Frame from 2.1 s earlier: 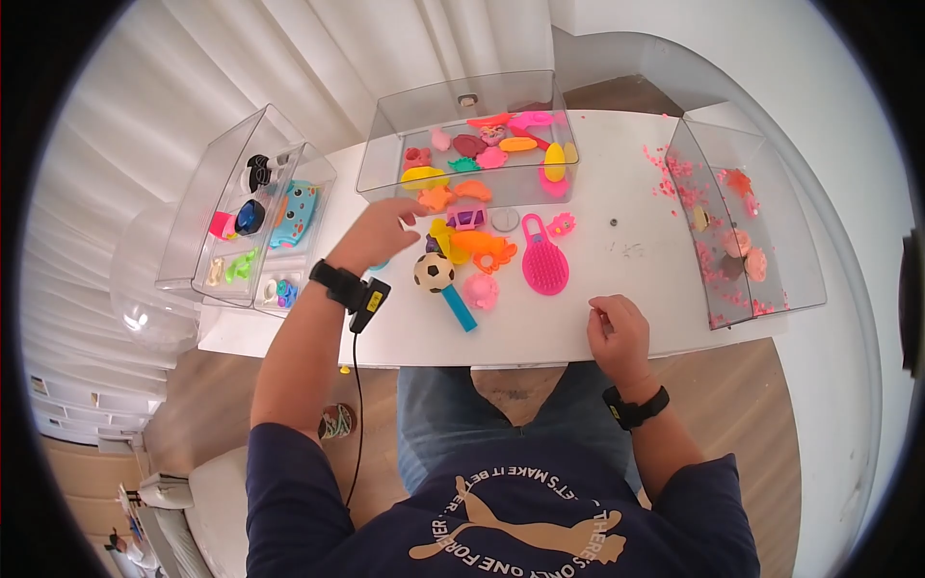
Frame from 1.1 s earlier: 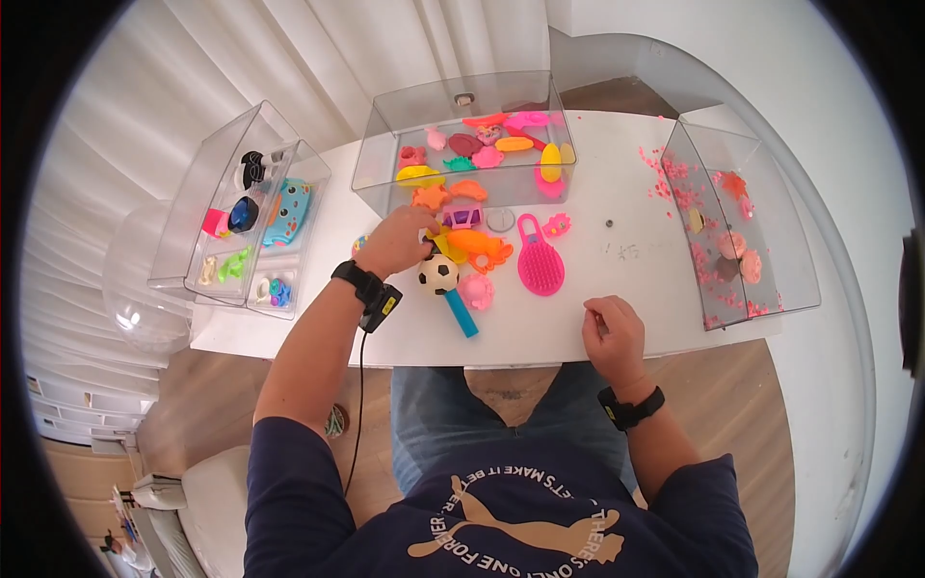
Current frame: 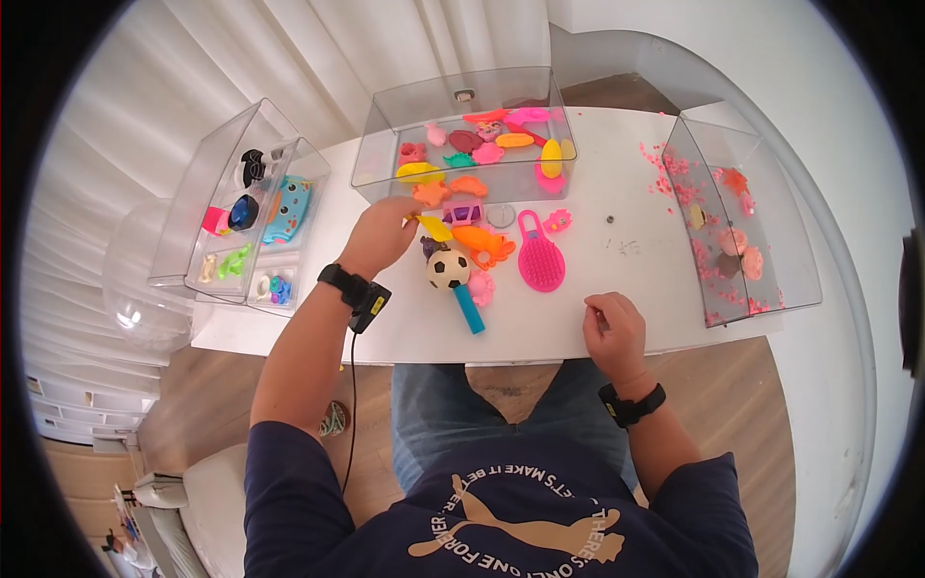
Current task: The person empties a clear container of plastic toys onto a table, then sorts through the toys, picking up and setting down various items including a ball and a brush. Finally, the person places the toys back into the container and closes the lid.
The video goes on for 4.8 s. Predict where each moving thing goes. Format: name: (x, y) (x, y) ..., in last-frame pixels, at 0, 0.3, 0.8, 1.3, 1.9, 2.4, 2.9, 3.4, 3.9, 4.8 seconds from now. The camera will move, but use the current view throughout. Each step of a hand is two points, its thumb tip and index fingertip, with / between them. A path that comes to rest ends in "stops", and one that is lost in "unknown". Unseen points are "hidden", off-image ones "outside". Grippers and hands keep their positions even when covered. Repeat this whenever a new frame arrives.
yellow toy boat: (434, 227) (406, 190) (420, 203) (347, 150) (387, 144) (401, 156) (429, 163) stops
round blue toy tin: (370, 249) (370, 249) (370, 249) (370, 249) (370, 249) (370, 249) (370, 249) (370, 248) (357, 210) (514, 176)
left hand: (413, 220)/(415, 211) (393, 202)/(402, 201) (400, 205)/(414, 211) (335, 154)/(346, 158) (379, 137)/(380, 148) (386, 149)/(382, 146) (372, 191)/(371, 168) (374, 241)/(347, 232) (365, 209)/(356, 192) (502, 147)/(496, 124)

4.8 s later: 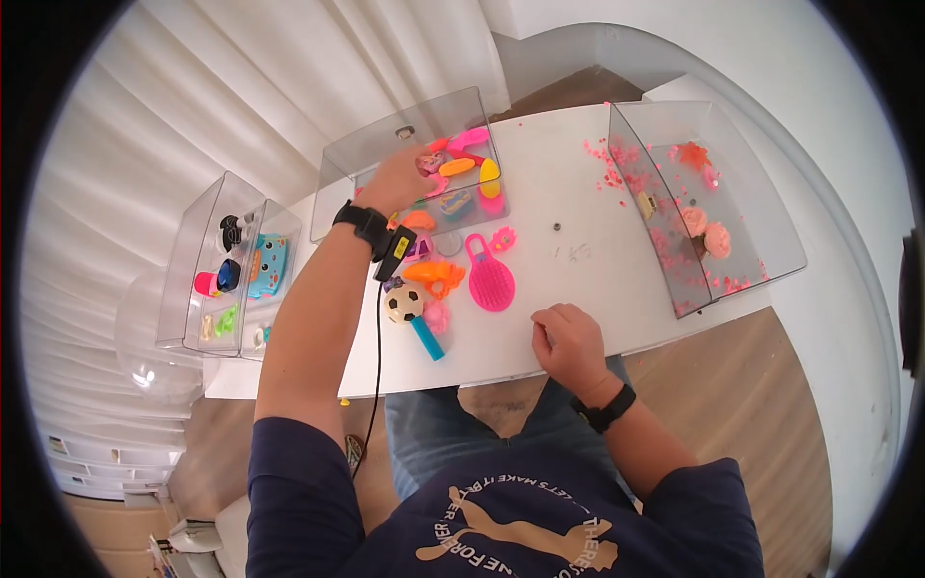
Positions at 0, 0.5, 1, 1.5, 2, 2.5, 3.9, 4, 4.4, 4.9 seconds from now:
soccer ball toy with blue handle: (406, 305) (406, 305) (409, 304) (430, 336) (438, 304) (417, 180) (413, 198) stops
pink and purple toy carriage: (419, 246) (419, 246) (419, 246) (419, 246) (419, 246) (419, 246) (394, 243) (393, 235) (460, 144) (453, 171)
left hand: (434, 180)/(427, 158) (405, 298)/(385, 273) (417, 316)/(396, 289) (439, 346)/(414, 312) (378, 348)/(351, 330) (364, 350)/(345, 338) stops
right hand: (540, 326)/(539, 321) (539, 326)/(537, 320) (539, 326)/(536, 321) (498, 361)/(499, 343) (477, 278)/(477, 267) (441, 145)/(441, 136) (375, 241)/(381, 236) (373, 230)/(379, 226) (445, 131)/(444, 128) (417, 161)/(413, 148)

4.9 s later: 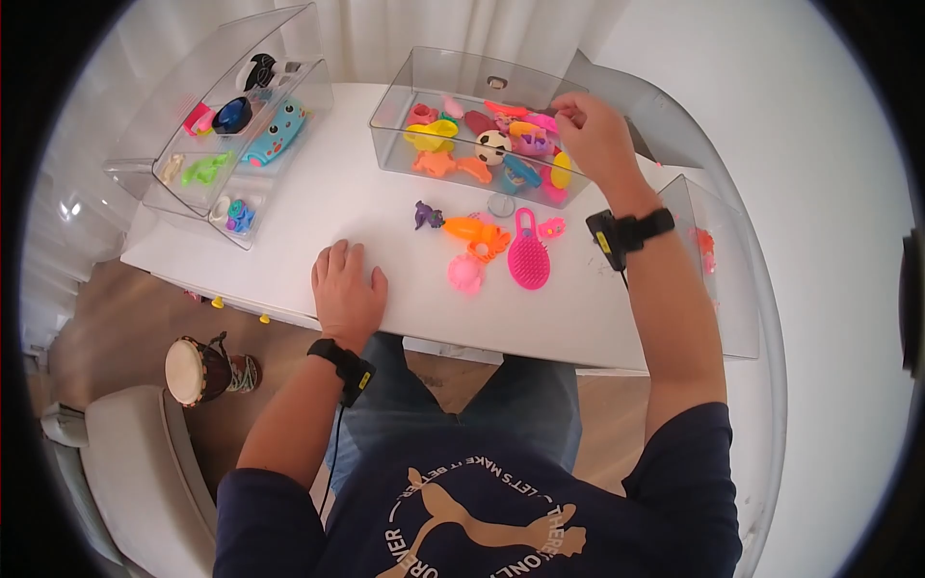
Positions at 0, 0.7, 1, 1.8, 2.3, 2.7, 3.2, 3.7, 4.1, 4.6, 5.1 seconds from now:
orange toy carrot: (468, 228) (466, 222) (546, 126) (538, 158) stops
small pink toy with scalloped edge: (551, 228) (551, 228) (551, 228) (551, 226) (550, 220) (559, 134) hidden hidden hidden hidden hidden
dark purple animal figure: (428, 217) (428, 217) (428, 217) (428, 217) (428, 217) (428, 217) (428, 217) (428, 217) (428, 217) (428, 210) (441, 102)
left hand: (374, 271)/(359, 248) (373, 271)/(358, 248) (373, 272)/(358, 248) (374, 271)/(359, 247) (374, 271)/(358, 247) (374, 271)/(359, 248) (374, 271)/(359, 248) (376, 273)/(362, 249) (417, 243)/(427, 204) (429, 217)/(433, 200) (451, 115)/(442, 97)
right hand: (555, 123)/(553, 110) (479, 230)/(475, 212) (544, 140)/(551, 128) (550, 222)/(549, 210) (547, 224)/(551, 215) (558, 143)/(564, 136) (563, 158)/(561, 148) (568, 316)/(568, 309) (571, 317)/(573, 311) stops

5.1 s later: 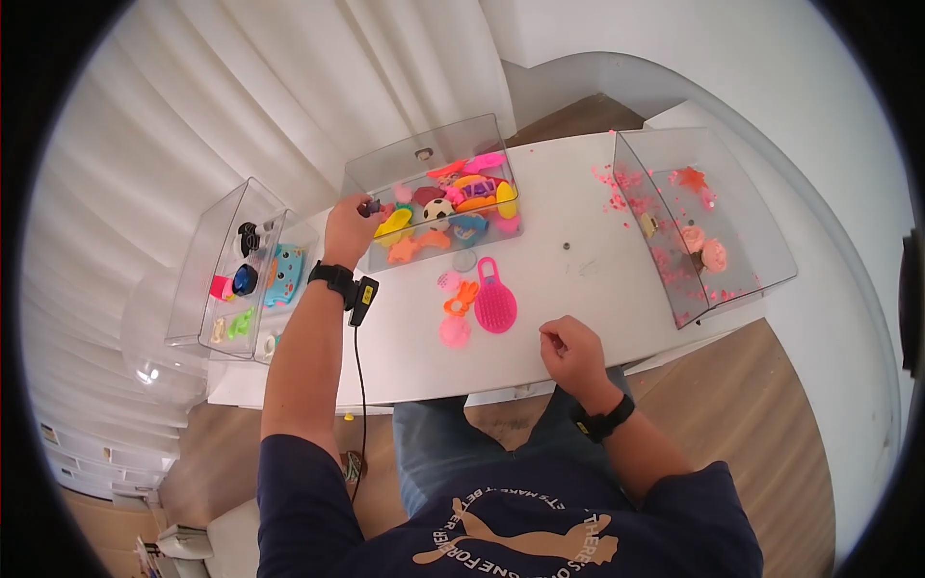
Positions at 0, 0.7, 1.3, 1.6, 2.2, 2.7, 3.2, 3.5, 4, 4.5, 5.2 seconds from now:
light pink toy shell: (449, 280) (449, 280) (449, 280) (447, 285) (380, 221) (398, 220) (416, 219) stops
orange bunny-shaped toy: (461, 299) (461, 299) (461, 299) (461, 299) (461, 299) (461, 299) (463, 299) (452, 296) (357, 217) (379, 258) (379, 258)
round light pink toy: (455, 332) (455, 332) (455, 332) (455, 332) (455, 332) (455, 332) (455, 332) (455, 332) (455, 332) (455, 332) (427, 323)
left hand: (380, 214)/(369, 203) (379, 209)/(370, 207) (445, 291)/(450, 269) (446, 293)/(444, 275) (384, 232)/(380, 211) (424, 262)/(418, 242) (457, 307)/(450, 297) (446, 304)/(441, 291) (361, 225)/(352, 210) (435, 322)/(424, 294) (427, 320)/(427, 313)

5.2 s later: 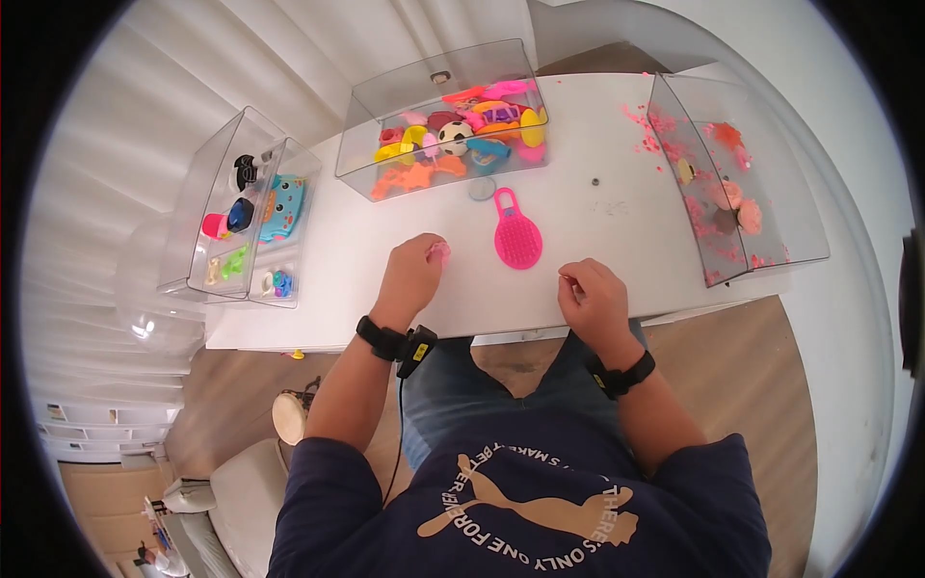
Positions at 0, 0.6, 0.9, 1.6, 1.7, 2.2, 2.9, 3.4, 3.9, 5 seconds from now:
round light pink toy: (439, 254) (342, 139) (382, 165) stops
small clear plastic disc: (481, 188) (481, 188) (481, 188) (483, 185) (483, 186) (450, 184) hidden hidden hidden hidden
pink hairbrush: (517, 237) (517, 237) (517, 237) (517, 237) (517, 237) (517, 237) (517, 237) (524, 243) (512, 255) (465, 282)
left hand: (440, 251)/(439, 244) (339, 135)/(347, 136) (372, 155)/(354, 136) (472, 207)/(484, 188) (470, 206)/(478, 191) (449, 208)/(453, 196) (381, 158)/(379, 131) (499, 255)/(531, 224) (493, 257)/(515, 236) (491, 305)/(489, 255)
right hand: (566, 280)/(566, 275) (567, 280)/(567, 277) (566, 280)/(567, 276) (566, 281)/(567, 277) (566, 281)/(567, 277) (567, 282)/(567, 277) (567, 281)/(566, 278) (566, 281)/(565, 277) (568, 280)/(567, 277) (504, 329)/(497, 286)

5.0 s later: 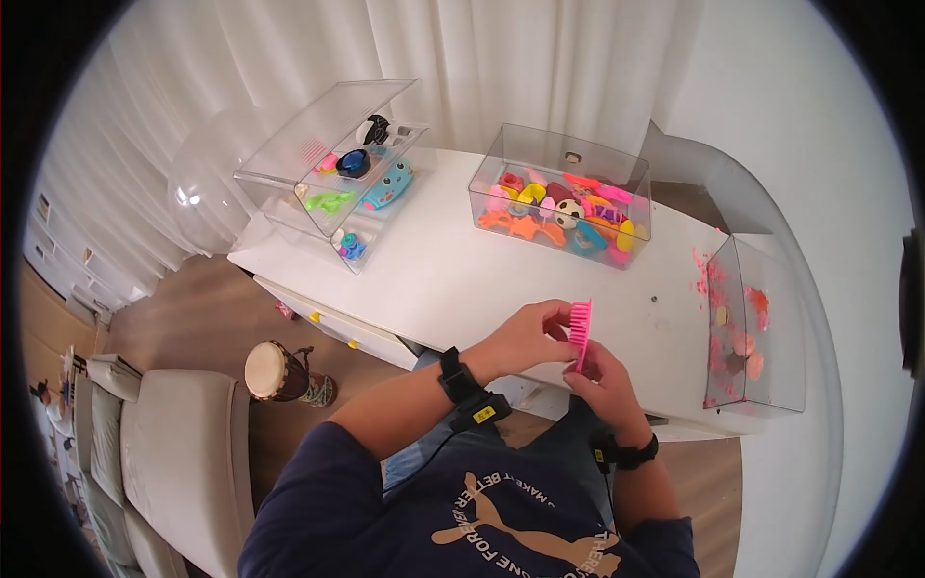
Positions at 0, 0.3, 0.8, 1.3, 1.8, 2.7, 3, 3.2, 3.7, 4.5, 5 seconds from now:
pink hairbrush: (580, 327) (547, 314) (570, 191) (559, 192) stops
left hand: (576, 353)/(583, 317) (531, 345)/(529, 315) (474, 317)/(470, 301) (472, 319)/(470, 303) (473, 318)/(471, 305) (471, 302)/(459, 280) (454, 235)/(443, 224) (456, 217)/(450, 221) (470, 205)/(467, 210) (469, 198)/(467, 198) (473, 196)/(468, 193)
right hand: (567, 376)/(572, 343) (556, 354)/(557, 339) (598, 207)/(604, 202) (639, 186)/(651, 179) (642, 222)/(648, 229) (641, 229)/(647, 237) (644, 236)/(647, 244) (644, 238)/(650, 248) (649, 235)/(653, 245) (648, 228)/(654, 239) (644, 229)/(655, 243)

